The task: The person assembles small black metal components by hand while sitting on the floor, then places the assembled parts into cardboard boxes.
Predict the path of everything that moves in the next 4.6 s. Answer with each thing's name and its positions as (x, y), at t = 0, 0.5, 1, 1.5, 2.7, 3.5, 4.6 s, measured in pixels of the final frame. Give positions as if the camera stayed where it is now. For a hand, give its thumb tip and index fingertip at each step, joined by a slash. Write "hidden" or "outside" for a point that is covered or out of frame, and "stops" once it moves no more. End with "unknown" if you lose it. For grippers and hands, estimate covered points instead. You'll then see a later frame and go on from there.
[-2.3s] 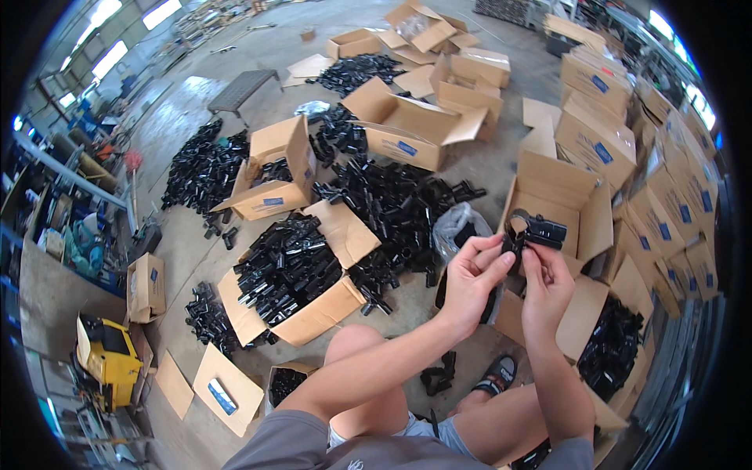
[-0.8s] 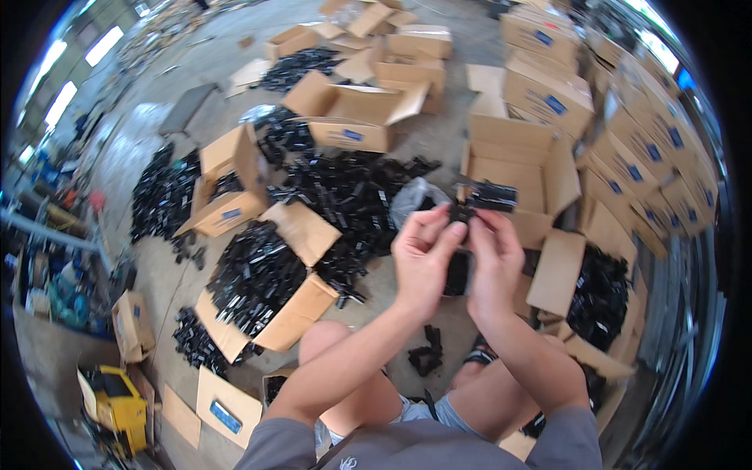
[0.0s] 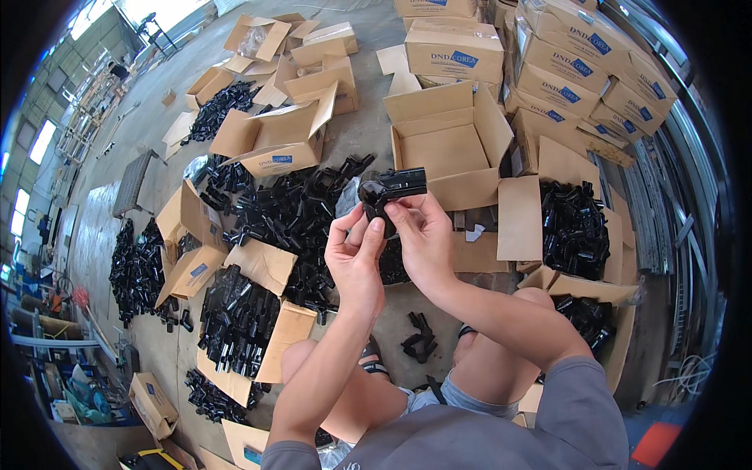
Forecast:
black metal pipe joint: (390, 188) (466, 190) (599, 363) hidden hidden hidden hidden
cardboard divider sheet: (442, 153) (442, 153) (442, 153) (442, 153) (447, 157) (423, 127) (437, 156)
left hand: (376, 224)/(362, 208) (426, 255)/(415, 223) (430, 321)/(438, 291) (410, 324)/(405, 320) (436, 313)/(434, 312) (444, 310)/(444, 308) (354, 146)/(350, 141)
right hand: (390, 204)/(394, 203) (447, 201)/(446, 201) (593, 361)/(603, 361) (604, 352)/(607, 349) (470, 167)/(481, 165) (426, 114)/(431, 118) (438, 147)/(450, 135)

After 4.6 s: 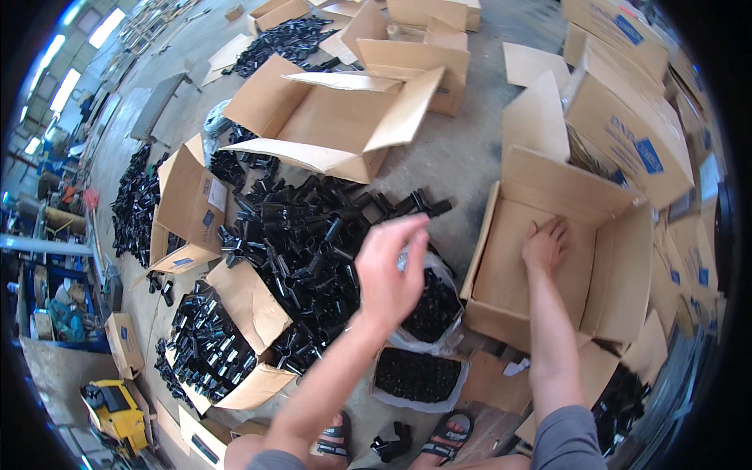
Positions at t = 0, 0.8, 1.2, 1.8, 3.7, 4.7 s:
cardboard divider sheet: (333, 120) (323, 128) (324, 131) (316, 82) (339, 118) (339, 118)
left hand: (424, 236)/(421, 224) (344, 163)/(336, 134) (356, 176)/(340, 136) (329, 86)/(333, 87) (459, 119)/(443, 112) (485, 74)/(482, 72)

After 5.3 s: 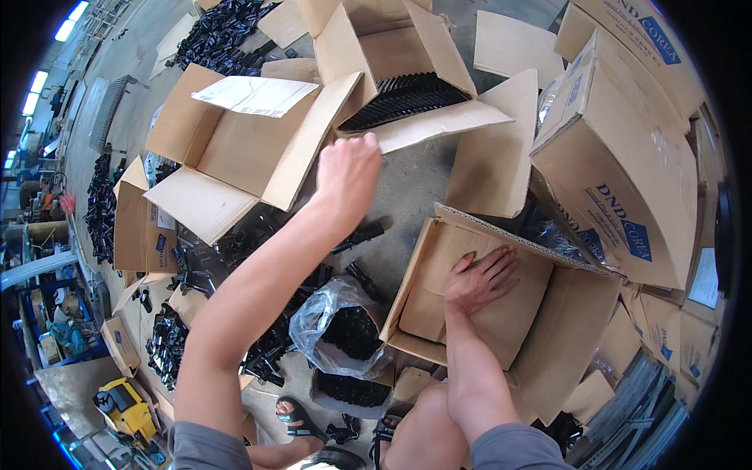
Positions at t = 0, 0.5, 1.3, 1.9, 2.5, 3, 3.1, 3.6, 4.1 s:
open cardboard box of stacked brackets: (399, 73) (396, 86) (386, 157) (397, 135) (399, 127) stops
stack of black metal brackets: hidden hidden hidden hidden hidden (395, 157) (401, 152) (397, 111) (397, 110)
left hand: (357, 165)/(367, 146) (418, 150)/(422, 142) (339, 241)/(365, 211) (407, 120)/(385, 142) (413, 185)/(416, 137) (422, 157)/(416, 149) (432, 157)/(425, 145) (427, 126)/(425, 107) (426, 124)/(418, 105)
right hand: (475, 254)/(507, 247) (474, 255)/(505, 247) (479, 272)/(488, 261) (468, 265)/(479, 255) (460, 258)/(481, 252) stops

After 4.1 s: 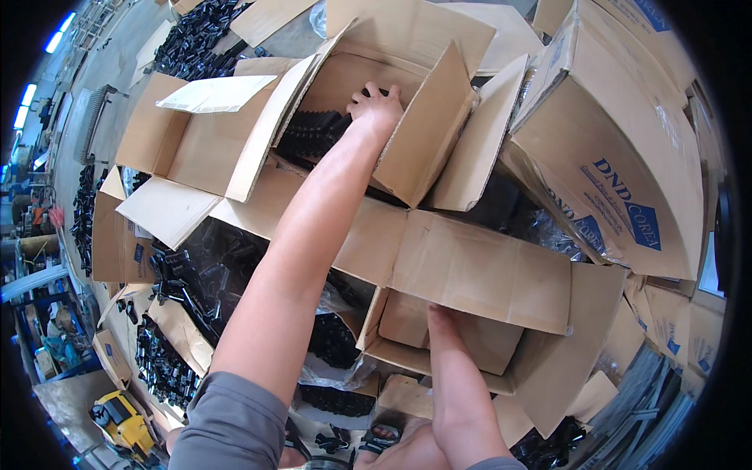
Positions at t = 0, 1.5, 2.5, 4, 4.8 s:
stack of black metal brackets: hidden hidden (418, 130) (263, 391) (289, 412)
left hand: (403, 113)/(395, 94) (394, 117)/(393, 97) (431, 149)/(381, 132) (277, 405)/(264, 373) (310, 420)/(292, 399)
right hand: (443, 256)/(469, 249) (446, 255)/(474, 246) (439, 251)/(469, 242) (449, 247)/(483, 237) (462, 239)/(498, 230)

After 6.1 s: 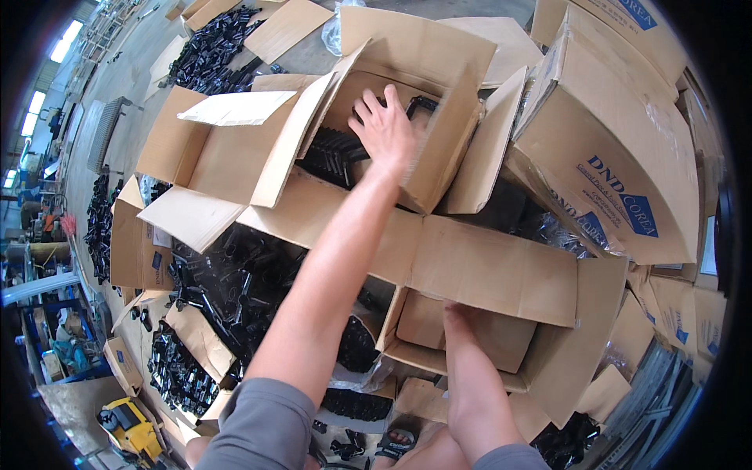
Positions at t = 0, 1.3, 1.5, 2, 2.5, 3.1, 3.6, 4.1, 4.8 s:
stack of black metal brackets: (417, 112) (352, 240) (292, 425) (313, 420) (303, 417) (295, 396) stops
stack of black metal brackets: (335, 143) (335, 143) (335, 143) (335, 143) (335, 143) (335, 143) (335, 143) (339, 145) (359, 136)
left hand: (419, 121)/(388, 91) (335, 283)/(328, 225) (291, 433)/(280, 407) (320, 427)/(308, 413) (315, 424)/(302, 407) (299, 405)/(292, 385) (276, 326)/(276, 316) (356, 168)/(316, 117) (364, 160)/(350, 116)
right hand: (453, 260)/(472, 245) (456, 254)/(480, 237) (462, 250)/(486, 235) (475, 250)/(500, 237) (496, 262)/(506, 241) (514, 270)/(492, 240) (450, 266)/(485, 248) (448, 265)/(481, 248) (449, 270)/(478, 255)

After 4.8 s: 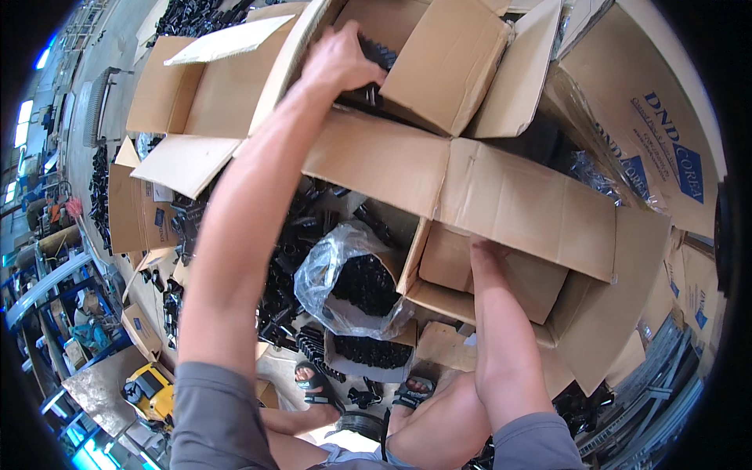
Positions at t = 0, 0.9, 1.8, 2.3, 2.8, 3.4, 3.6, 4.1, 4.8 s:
stack of black metal brackets: (370, 53) (315, 376) (318, 383) stops
black metal half-joint bracket: hidden hidden (372, 379) (366, 404) (301, 405) (294, 395) (299, 393) (305, 391) (289, 380)
left hand: (377, 79)/(357, 34) (317, 382)/(304, 359) (379, 393)/(374, 387) (370, 413)/(363, 399) (295, 407)/(298, 397) (288, 398)/(296, 391) (294, 397)/(301, 391) (300, 395)/(306, 387) (284, 384)/(288, 373)
right hand: (475, 204)/(506, 189) (515, 208)/(534, 197) outside/(374, 469) (365, 457)/(372, 445) (350, 443)/(360, 431) (386, 379)/(395, 373) (378, 379)/(388, 376) (378, 324)/(385, 319) (344, 373)/(344, 370)

